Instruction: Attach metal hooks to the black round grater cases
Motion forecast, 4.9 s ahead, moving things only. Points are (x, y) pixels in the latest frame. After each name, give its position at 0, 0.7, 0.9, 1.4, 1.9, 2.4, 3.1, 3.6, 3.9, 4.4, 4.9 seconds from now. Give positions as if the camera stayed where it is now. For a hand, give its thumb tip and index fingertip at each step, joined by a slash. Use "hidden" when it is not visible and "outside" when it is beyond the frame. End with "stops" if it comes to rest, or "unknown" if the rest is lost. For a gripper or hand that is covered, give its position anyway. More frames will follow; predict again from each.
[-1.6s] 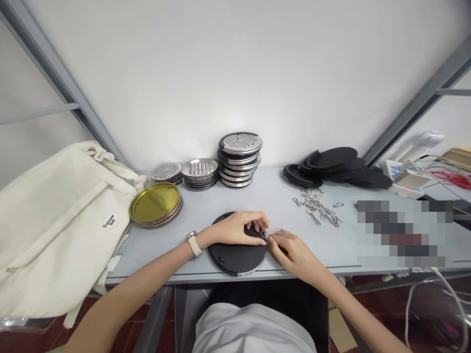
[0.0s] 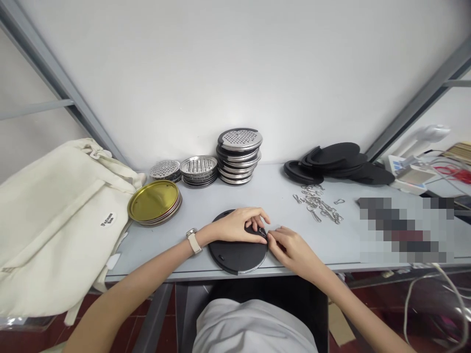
left hand: (266, 244)/(271, 225) (268, 244)/(271, 232) (267, 243)/(271, 232) (266, 243)/(272, 235) (266, 243)/(272, 234) (266, 243)/(271, 236) (267, 243)/(271, 233) stops

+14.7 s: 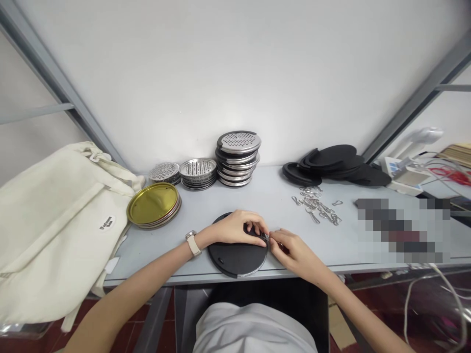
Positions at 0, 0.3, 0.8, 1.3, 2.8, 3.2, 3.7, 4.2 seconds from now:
right hand: (269, 241)/(274, 255) (269, 241)/(271, 253) (268, 240)/(274, 254) (268, 240)/(273, 253) (270, 244)/(278, 259) (270, 245)/(281, 260) (270, 245)/(283, 259) (272, 244)/(280, 255)

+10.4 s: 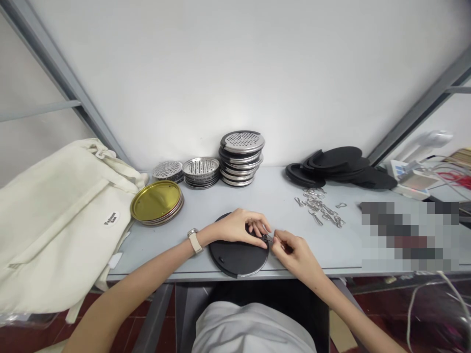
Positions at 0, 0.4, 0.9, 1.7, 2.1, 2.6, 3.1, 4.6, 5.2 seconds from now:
right hand: (274, 241)/(283, 252) (269, 241)/(279, 255) (270, 242)/(280, 255) (271, 242)/(283, 253) (267, 242)/(280, 258) (267, 236)/(276, 252) (266, 235)/(277, 250) (269, 238)/(270, 242) (269, 241)/(273, 245)

